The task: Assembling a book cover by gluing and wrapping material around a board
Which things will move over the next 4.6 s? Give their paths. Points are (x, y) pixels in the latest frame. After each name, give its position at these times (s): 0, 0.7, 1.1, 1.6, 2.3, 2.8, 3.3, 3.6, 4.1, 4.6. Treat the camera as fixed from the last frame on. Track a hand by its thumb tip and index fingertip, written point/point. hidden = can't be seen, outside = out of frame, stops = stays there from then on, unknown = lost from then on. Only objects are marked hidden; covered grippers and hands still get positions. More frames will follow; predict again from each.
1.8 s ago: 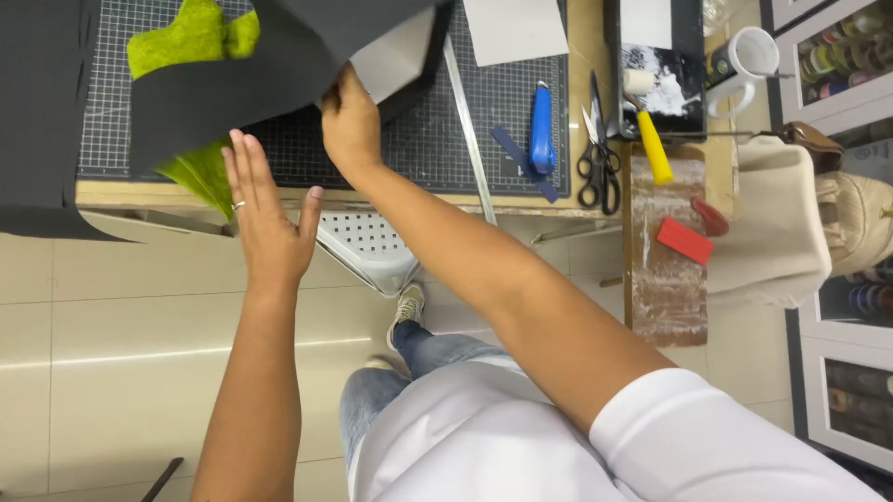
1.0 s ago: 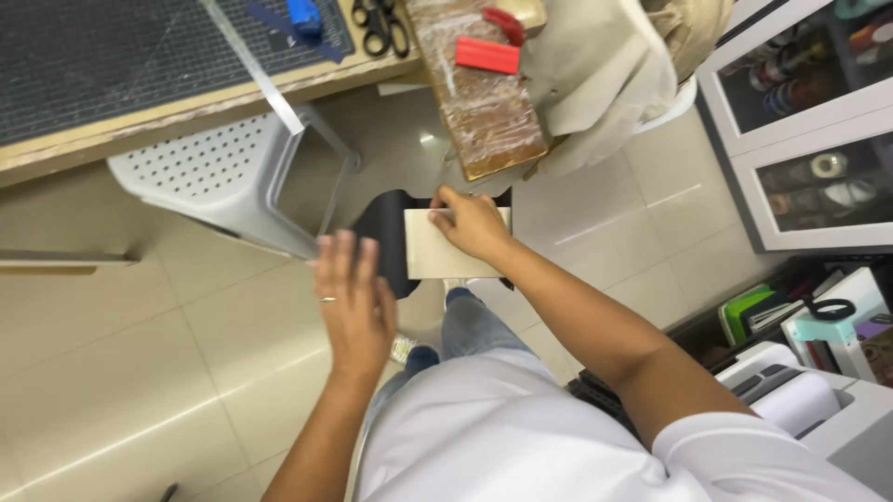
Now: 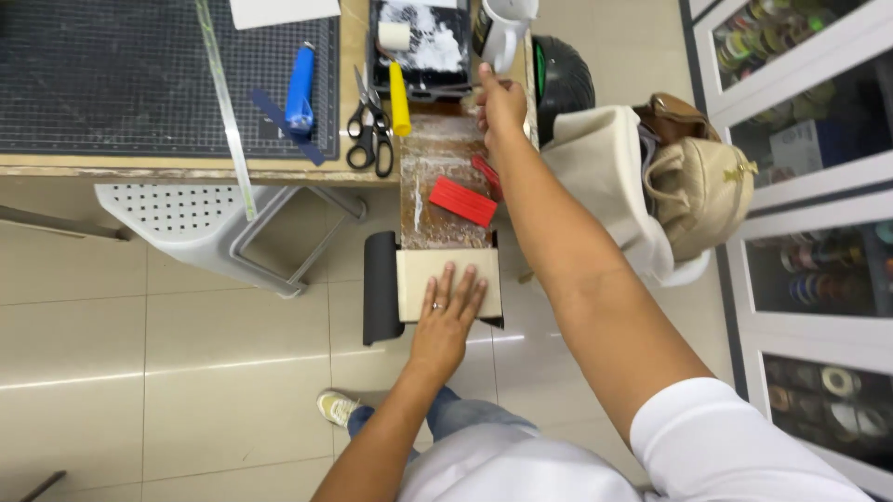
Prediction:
thin dark-handled glue brush: (484, 88) (452, 43) (456, 37) (465, 36) (536, 138) (533, 281) (539, 280) (535, 278) (534, 295) (536, 334)
left hand: (456, 318)/(484, 280) (466, 314)/(500, 278) (475, 319)/(497, 285) (439, 334)/(460, 312) (468, 339)/(482, 295) (488, 329)/(505, 297) (486, 319)/(503, 297) (484, 317)/(504, 297) (479, 321)/(477, 276) (479, 320)/(478, 276)
right hand: (484, 62)/(491, 83) (440, 39)/(437, 46) (446, 30)/(449, 43) (442, 31)/(438, 40) (513, 123)/(506, 134) (526, 270)/(515, 273) (530, 269)/(521, 277) (527, 265)/(517, 273) (524, 283)/(516, 289) (521, 320)/(516, 328)

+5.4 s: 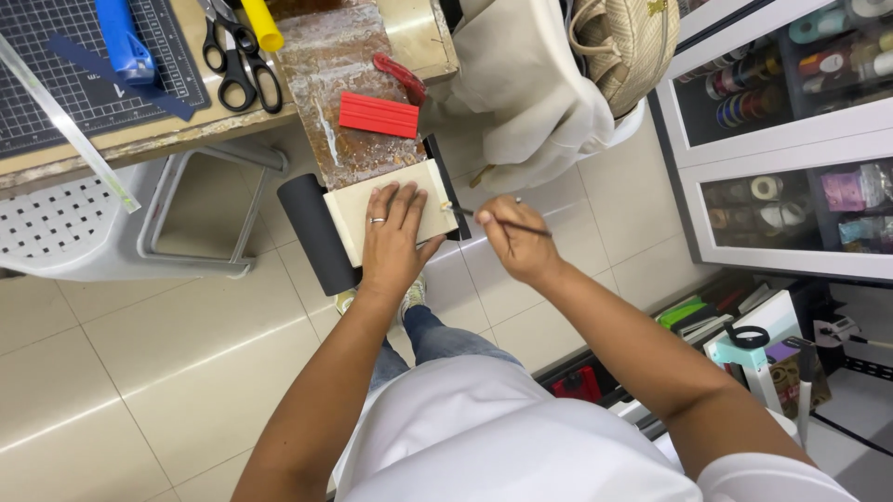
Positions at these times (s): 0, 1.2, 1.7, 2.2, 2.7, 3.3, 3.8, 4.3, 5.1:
thin dark-handled glue brush: (500, 222) (486, 182) (487, 174) (511, 229) (520, 218) outside hidden hidden hidden
red plastic squeegee: (378, 116) (378, 116) (378, 116) (378, 116) (378, 116) (378, 116) (378, 117) (482, 199) (449, 146)
right hand: (479, 212)/(479, 221) (467, 172)/(464, 183) (470, 164)/(465, 175) (491, 218)/(486, 226) (497, 210)/(494, 227) outside (366, 131)/(376, 107) (472, 195)/(485, 168) (444, 148)/(445, 136)

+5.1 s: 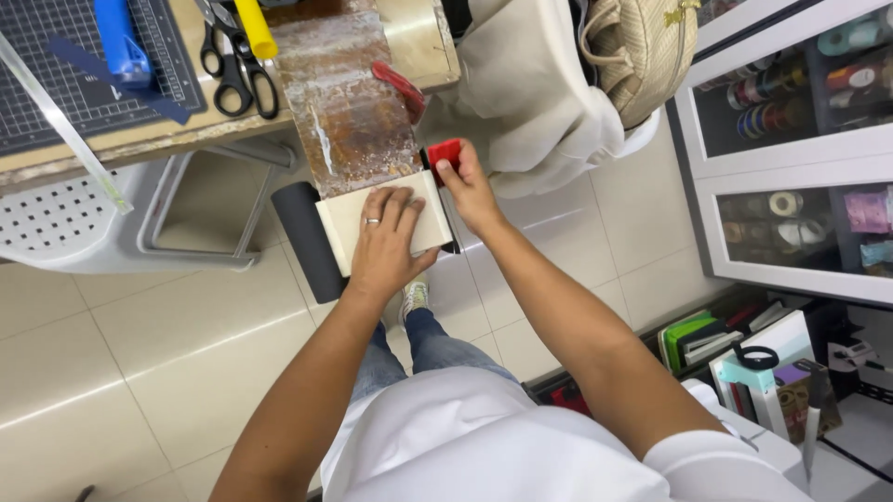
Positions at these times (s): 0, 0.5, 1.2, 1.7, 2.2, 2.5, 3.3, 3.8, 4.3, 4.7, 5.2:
red plastic squeegee: (445, 158) (496, 228) (415, 166) (436, 222) (443, 219) (440, 234) (439, 218) (445, 233) (452, 252) (452, 251) (419, 161)
left hand: (433, 249)/(421, 203) (432, 247)/(456, 198) (433, 252)/(438, 215) (430, 252)/(412, 208) (430, 256)/(408, 208) (430, 255)/(407, 212) stops
right hand: (439, 160)/(441, 148) (495, 209)/(501, 211) (415, 175)/(408, 157) (436, 235)/(433, 214) (444, 231)/(444, 214) (442, 244)/(439, 229) (450, 222)/(439, 213) (452, 242)/(442, 227) (460, 257)/(452, 246) (461, 254)/(453, 247) (423, 169)/(417, 157)

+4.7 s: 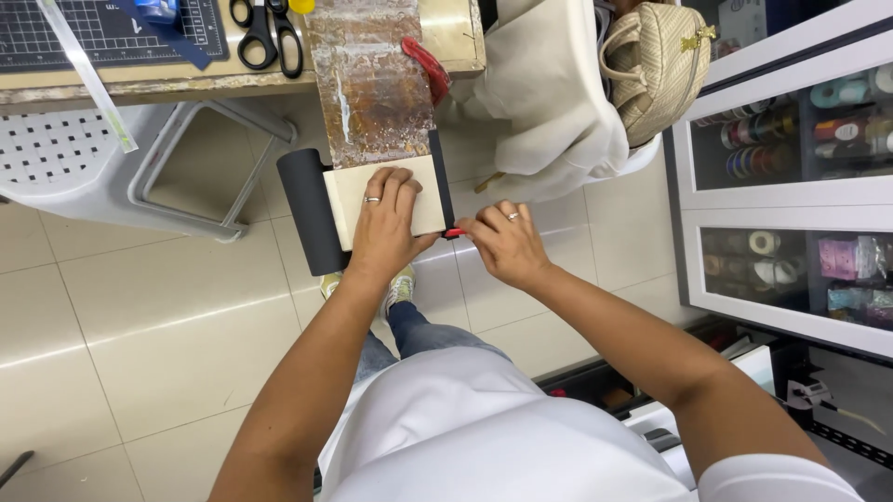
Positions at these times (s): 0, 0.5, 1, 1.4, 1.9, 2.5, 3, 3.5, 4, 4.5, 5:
red plastic squeegee: (455, 233) (434, 139) (393, 95) stops
yellow-handled glue roller: (301, 4) (301, 4) (301, 4) outside outside outside outside outside outside (366, 210) (367, 238)
left hand: (431, 238)/(418, 191) (432, 239)/(418, 190) (393, 180)/(399, 170) (277, 225)/(299, 214) (302, 295)/(324, 278) (362, 274)/(345, 242) (374, 250)/(341, 223) (373, 225)/(350, 190) (378, 247)/(359, 218) (377, 243)/(350, 203) (376, 246)/(348, 208)
right hand: (466, 234)/(459, 226) (440, 144)/(436, 131) outside outside outside outside outside outside (338, 16)/outside (366, 244)/(362, 210) (360, 276)/(364, 247)

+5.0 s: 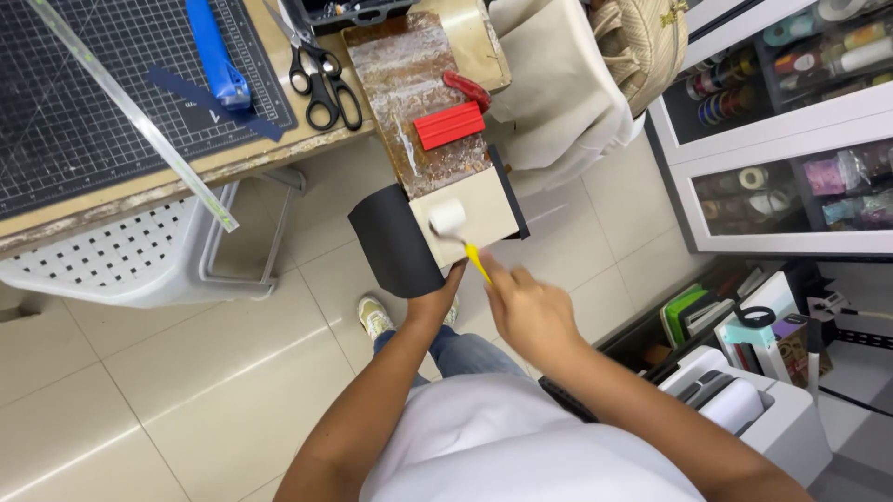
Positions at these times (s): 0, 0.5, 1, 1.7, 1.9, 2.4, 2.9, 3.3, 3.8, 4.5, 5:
yellow-handled glue roller: (473, 255) (488, 283) (483, 224) (525, 232) (552, 269) (552, 253) (553, 246) (557, 258) (551, 252) (552, 233) (543, 216)
left hand: (466, 262)/(433, 233) (449, 267)/(435, 244) (466, 257)/(429, 230) (470, 262)/(431, 236) (473, 261)/(435, 232) (472, 257)/(437, 231) stops
right hand: (490, 289)/(484, 262) (509, 319)/(501, 292) (500, 257)/(492, 230) (537, 263)/(529, 237) (564, 300)/(555, 276) (562, 287)/(556, 261) (564, 279)/(556, 253) (569, 290)/(558, 264) (566, 286)/(555, 260) (564, 267)/(554, 238) (554, 251)/(548, 225)

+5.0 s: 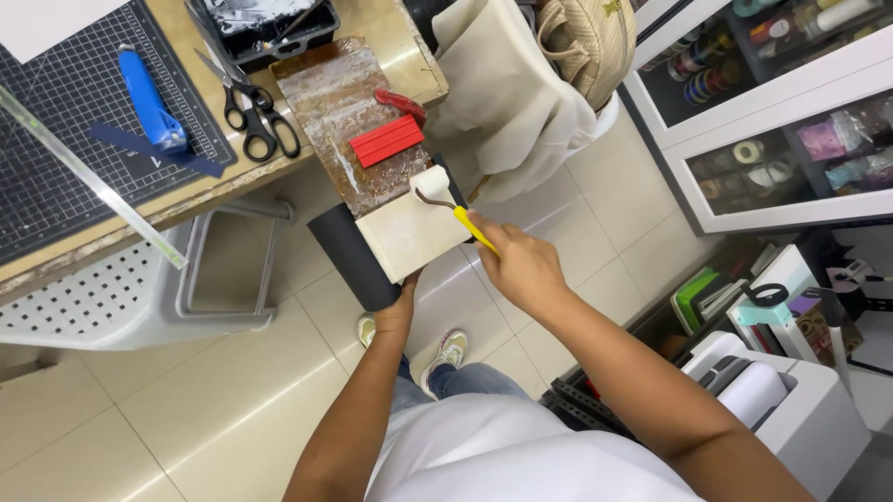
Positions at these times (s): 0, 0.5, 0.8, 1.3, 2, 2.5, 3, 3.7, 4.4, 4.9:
yellow-handled glue roller: (462, 215) (479, 262) (459, 260) (430, 243) (399, 244) (495, 246) (476, 237) (468, 187) (274, 11) (264, 23)
left hand: (428, 264)/(396, 245) (427, 262)/(400, 244) (429, 260)/(403, 243) (419, 262)/(385, 244) (416, 263)/(382, 244) (410, 265)/(377, 246) (419, 268)/(382, 247) (416, 268)/(381, 248) (416, 263)/(378, 242) (424, 257)/(386, 237)
right hand: (482, 249)/(474, 223) (501, 294)/(488, 269) (483, 294)/(469, 266) (451, 275)/(444, 252) (421, 277)/(410, 246) (531, 253)/(510, 246) (511, 242)/(488, 234) (505, 188)/(480, 181) (296, 40)/(282, 4) (383, 181)/(376, 197)

